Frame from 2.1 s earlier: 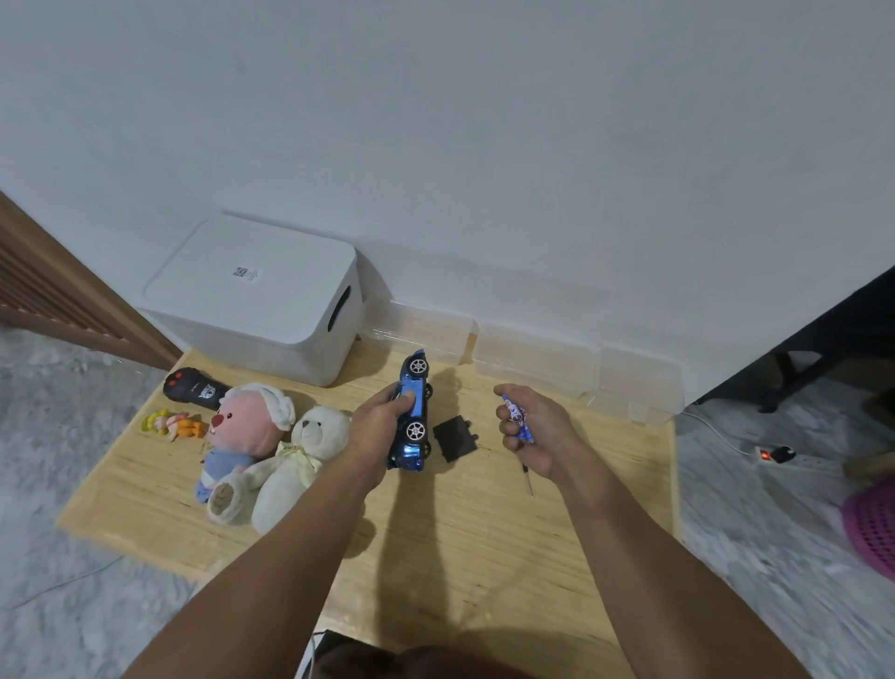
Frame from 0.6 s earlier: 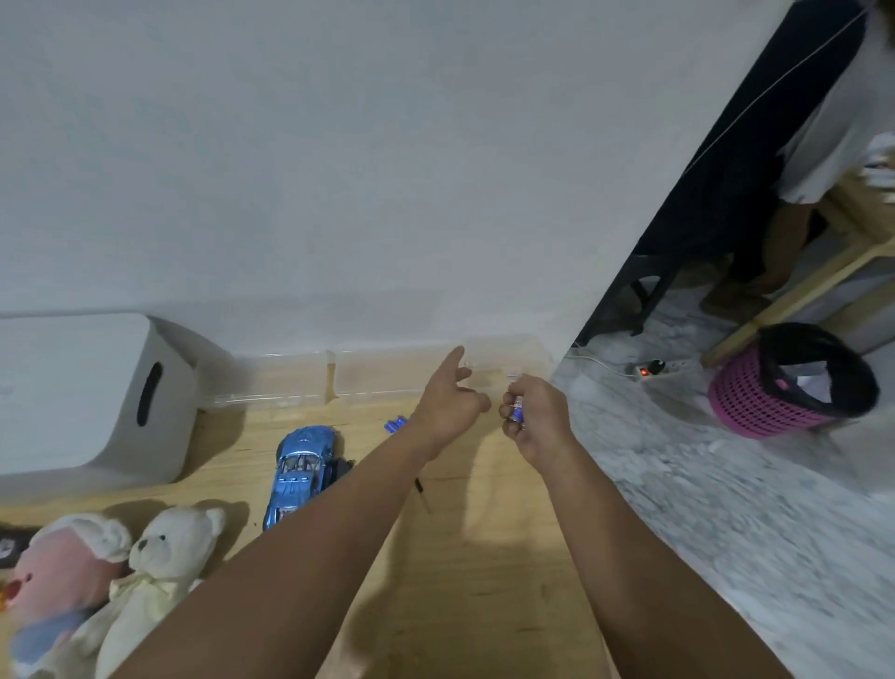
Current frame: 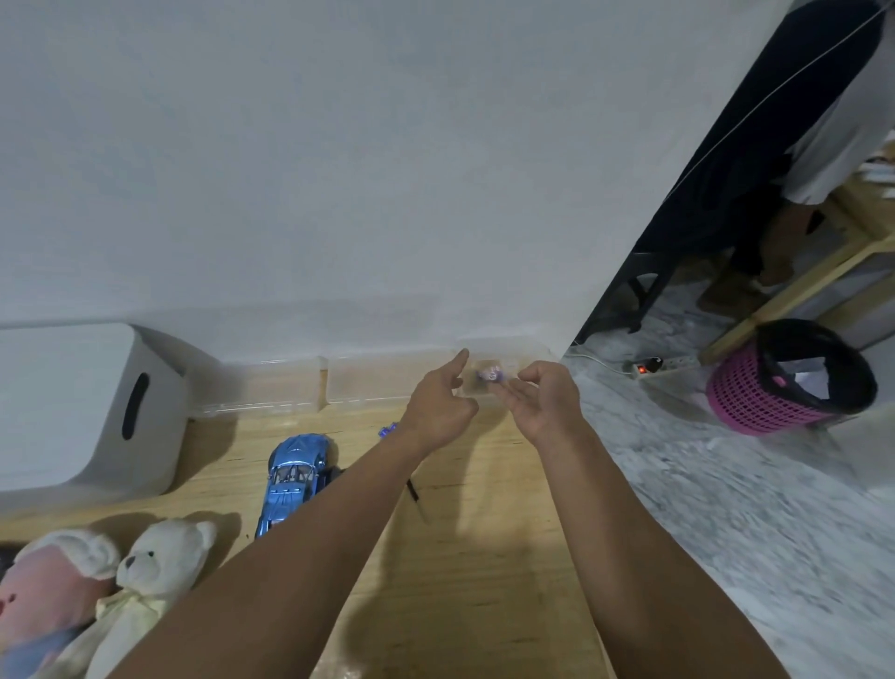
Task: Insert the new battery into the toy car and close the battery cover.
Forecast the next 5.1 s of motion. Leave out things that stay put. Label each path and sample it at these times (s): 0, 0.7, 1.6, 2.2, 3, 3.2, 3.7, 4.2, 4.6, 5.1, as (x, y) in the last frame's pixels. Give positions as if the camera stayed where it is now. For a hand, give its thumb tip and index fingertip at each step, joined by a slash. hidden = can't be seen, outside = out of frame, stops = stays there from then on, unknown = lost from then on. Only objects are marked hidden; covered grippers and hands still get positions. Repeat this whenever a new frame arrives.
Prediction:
blue toy car: (294, 480) (294, 480) (281, 500) (283, 472) (283, 427) (288, 428) (285, 430) (278, 453) (280, 459) (289, 461)
blue and white AA battery: hidden hidden (414, 428) (401, 419) (291, 397) (289, 398) (287, 404) (279, 429) (282, 438) (291, 438)
left hand: (464, 404)/(461, 348) (465, 447)/(476, 391) (333, 466)/(330, 440) (302, 471)/(271, 436) (270, 407)/(259, 368) (259, 404)/(264, 366) (255, 409)/(261, 370) (255, 436)/(251, 399) (252, 444)/(248, 407) (262, 444)/(258, 410)
right hand: (520, 385)/(519, 375) (509, 404)/(519, 382) (427, 432)/(417, 425) (409, 418)/(398, 408) (308, 391)/(319, 387) (312, 394)/(311, 388) (324, 404)/(310, 393) (401, 421)/(386, 418) (386, 439)/(401, 426) (394, 439)/(411, 444)

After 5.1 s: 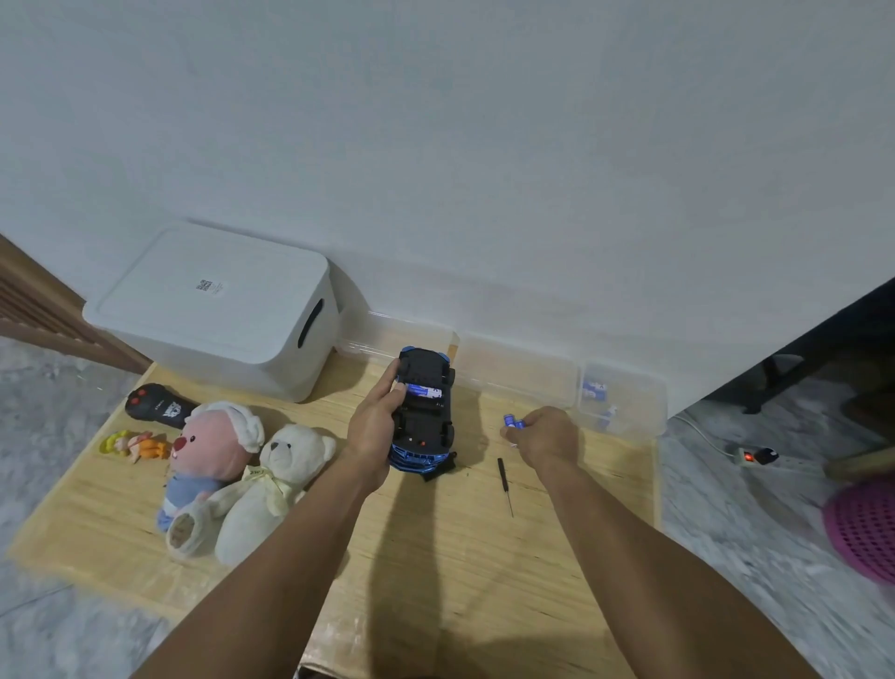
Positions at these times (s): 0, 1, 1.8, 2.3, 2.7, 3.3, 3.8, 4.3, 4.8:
blue toy car: (422, 410) (438, 411) (444, 412) (446, 412) (447, 413) (441, 419) (435, 413) stops
blue and white AA battery: (425, 392) (440, 391) (445, 392) (449, 395) (452, 398) (446, 402) (436, 395) stops
blue and white AA battery: (517, 424) (500, 383) (445, 399) (446, 404) (449, 409) (444, 413) (434, 404) (429, 403) (435, 408)
blue and white AA battery: (509, 419) hidden hidden hidden hidden (527, 418) (438, 412) (437, 414) (440, 421)
left hand: (403, 388)/(405, 359) (419, 392)/(427, 359) (430, 376)/(442, 356) (434, 393)/(431, 356) (436, 397)/(432, 360) (423, 394)/(426, 367) (415, 396)/(422, 359) (432, 413)/(418, 360) (432, 415)/(422, 361)
right hand: (504, 427)/(520, 437) (474, 384)/(483, 379) (463, 392)/(470, 377) (458, 400)/(475, 393) (456, 398)/(475, 398) (531, 426)/(534, 420) (454, 416)/(448, 405) (454, 416)/(461, 403) (447, 425)/(461, 418)

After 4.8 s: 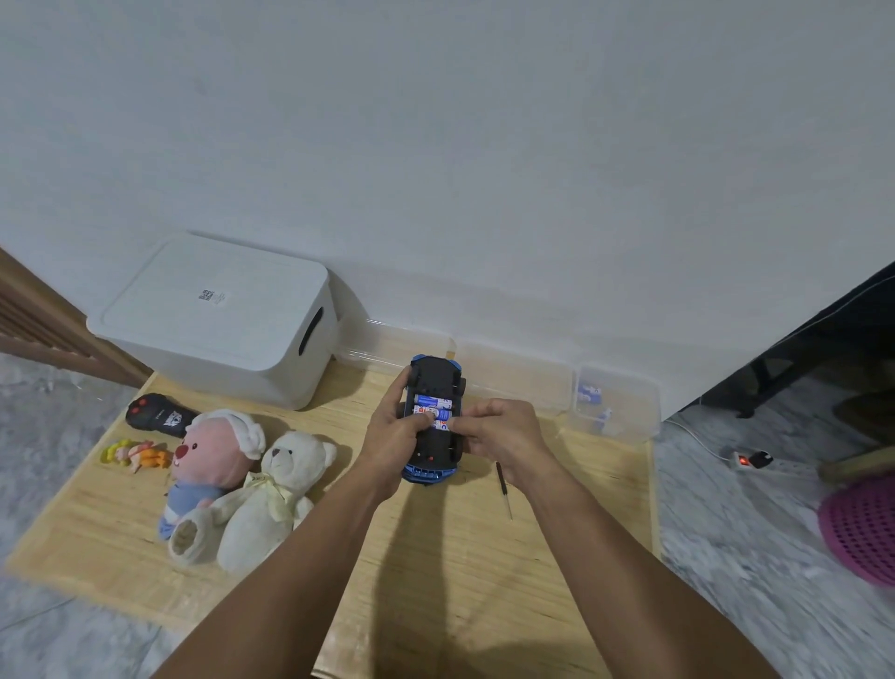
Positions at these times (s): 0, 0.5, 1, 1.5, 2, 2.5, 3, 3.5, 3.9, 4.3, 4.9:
blue toy car: (434, 419) (421, 430) (396, 439) (377, 442) (366, 434) (376, 423) (396, 407) (401, 405) (397, 413) (395, 428) (398, 432)
black battery cover: (438, 471) (438, 471) (438, 471) (401, 465) (361, 475) (214, 435) (272, 399) (284, 386) (311, 394) (329, 409) (339, 413)
small black screwdriver: (503, 489) (503, 489) (492, 480) (468, 457) (439, 430) (405, 398) (426, 387) (443, 389) (454, 391) hidden hidden
blue and white AA battery: (434, 402) (422, 413) (396, 422) (375, 423) (366, 415) hidden hidden hidden hidden hidden hidden
blue and white AA battery: (434, 413) (424, 424) (396, 432) (376, 433) (366, 426) hidden hidden hidden hidden hidden hidden
blue and white AA battery: (439, 424) (424, 434) (396, 441) (377, 445) (366, 437) (377, 426) hidden hidden hidden hidden hidden
left hand: (432, 419)/(420, 367) (418, 419)/(406, 382) (375, 424)/(381, 390) (353, 427)/(352, 395) (343, 416)/(346, 381) (355, 393)/(373, 369) (384, 379)/(405, 360) (384, 374)/(402, 350) (391, 396)/(386, 360) (387, 410)/(381, 376) (391, 413)/(383, 382)
right hand: (447, 428)/(459, 421) (490, 431)/(497, 435) (487, 447)/(482, 446) (430, 462)/(450, 446) (422, 474)/(439, 447) (402, 395)/(393, 383) (422, 383)/(412, 373) (420, 386)/(414, 374) (454, 399)/(454, 390) (473, 477)/(462, 475) (473, 479)/(462, 480)

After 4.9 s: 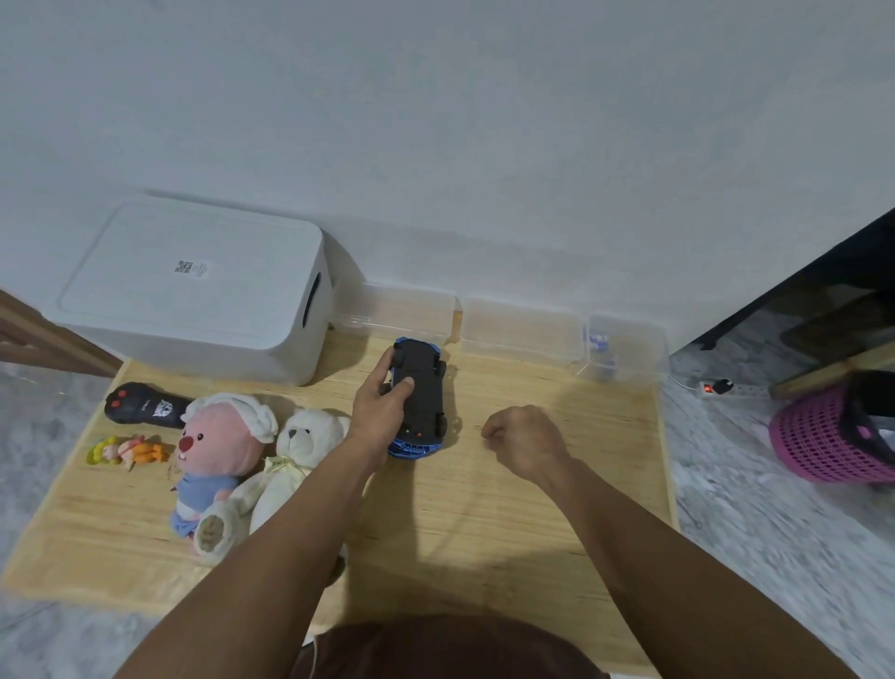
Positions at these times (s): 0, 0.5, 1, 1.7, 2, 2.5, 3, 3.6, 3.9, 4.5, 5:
blue toy car: (417, 398) (421, 401) (435, 403) (440, 408) (439, 407) (440, 404) (439, 400) (436, 393) (432, 388) (435, 389) (439, 391)
black battery cover: (420, 393) (423, 397) (438, 399) (443, 403) (441, 401) (443, 399) (442, 395) (438, 387) (434, 382) (438, 382) (443, 384)
small black screwdriver: hidden hidden hidden hidden hidden hidden hidden (512, 380) (503, 327) (475, 334) (464, 320)
left hand: (409, 380)/(394, 348) (413, 383)/(398, 350) (430, 386)/(420, 350) (437, 389)/(432, 356) (438, 388)/(434, 354) (438, 385)/(436, 352) (435, 380)/(431, 346) (427, 374)/(420, 337) (424, 370)/(406, 327) (427, 360)/(416, 316) (441, 363)/(432, 320)
right hand: (495, 436)/(483, 438) (490, 434)/(486, 439) (467, 371)/(465, 376) (460, 376)/(453, 374) (460, 375)/(455, 376) (468, 374)/(454, 372) (462, 377)/(453, 370) (507, 362)/(498, 333) (501, 324)/(498, 311) (472, 340)/(481, 317) (459, 322)/(473, 306)

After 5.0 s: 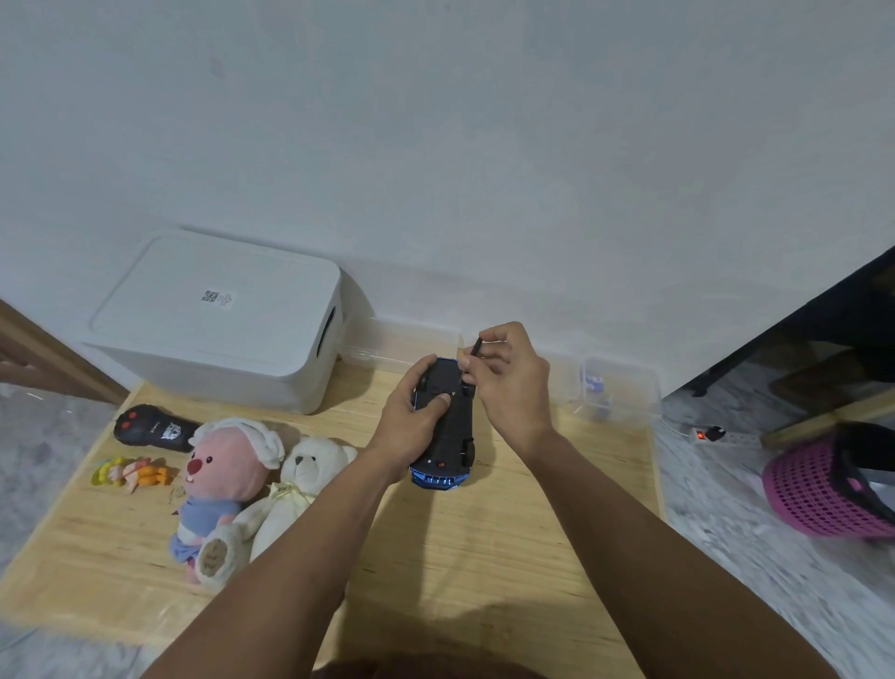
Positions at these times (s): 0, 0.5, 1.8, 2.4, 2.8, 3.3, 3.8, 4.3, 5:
blue toy car: (443, 423) (443, 422) (444, 424) (446, 424) (447, 426) (449, 429) (450, 431) (440, 424) (424, 437)
small black screwdriver: (471, 356) (470, 358) (468, 360) (466, 360) (467, 361) (468, 365) (473, 368) (466, 397) (457, 433)
left hand: (447, 396)/(440, 355) (447, 395)/(442, 354) (444, 398)/(441, 355) (446, 400)/(443, 356) (447, 403)/(443, 359) (449, 405)/(445, 361) (451, 407)/(446, 363) (432, 407)/(411, 363) (426, 421)/(415, 394)
right hand: (466, 358)/(480, 343) (465, 361)/(478, 347) (467, 358)/(464, 339) (467, 360)/(461, 339) (469, 362)/(460, 346) (460, 369)/(461, 358) (453, 365)/(478, 373) (480, 410)/(455, 402) (439, 443)/(429, 433)

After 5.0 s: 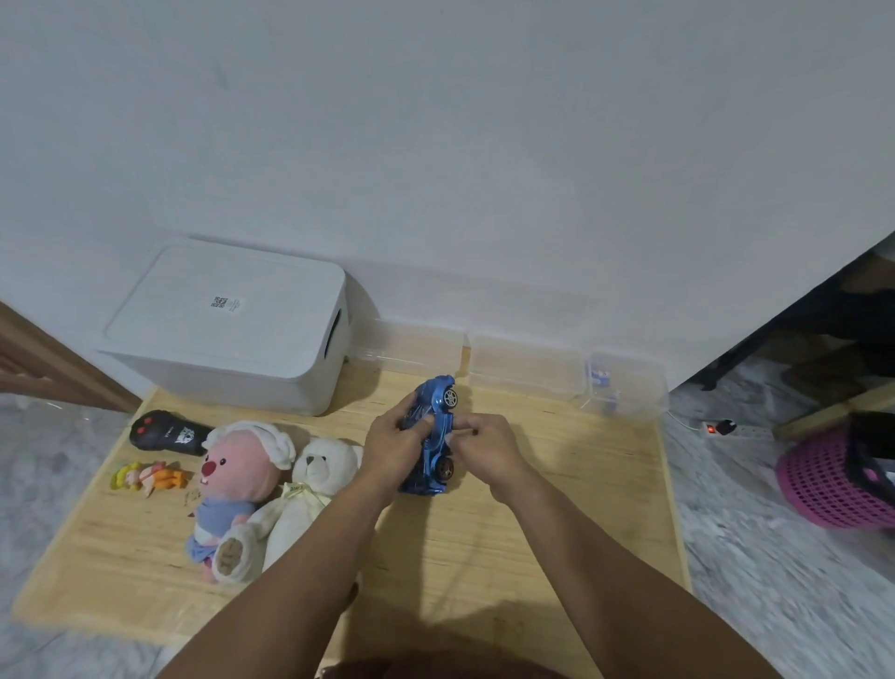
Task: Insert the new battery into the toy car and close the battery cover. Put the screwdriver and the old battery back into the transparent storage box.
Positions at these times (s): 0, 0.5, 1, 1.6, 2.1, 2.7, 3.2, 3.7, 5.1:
blue toy car: (432, 435) (437, 455) stops
small black screwdriver: (464, 430) (467, 455) (505, 437) (485, 399) (455, 370) (430, 349) stops
long clear lidded box: (407, 346) (407, 346) (407, 346) (407, 346) (408, 342) (410, 342) (409, 343) (410, 342) (428, 357)
left hand: (433, 419)/(422, 393) (441, 450)/(424, 418) (444, 416)/(427, 386) (430, 377)/(408, 361) (422, 363)/(408, 354) (402, 364)/(390, 337) (417, 397)/(405, 342) (424, 406)/(413, 344) (422, 396)/(404, 357)
right hand: (447, 440)/(436, 431) (461, 466)/(450, 461) (511, 424)/(507, 417) (494, 399)/(495, 403) (468, 375)/(475, 376) (477, 364)/(473, 352) (464, 402)/(452, 357) (506, 420)/(512, 355) (529, 398)/(556, 367)

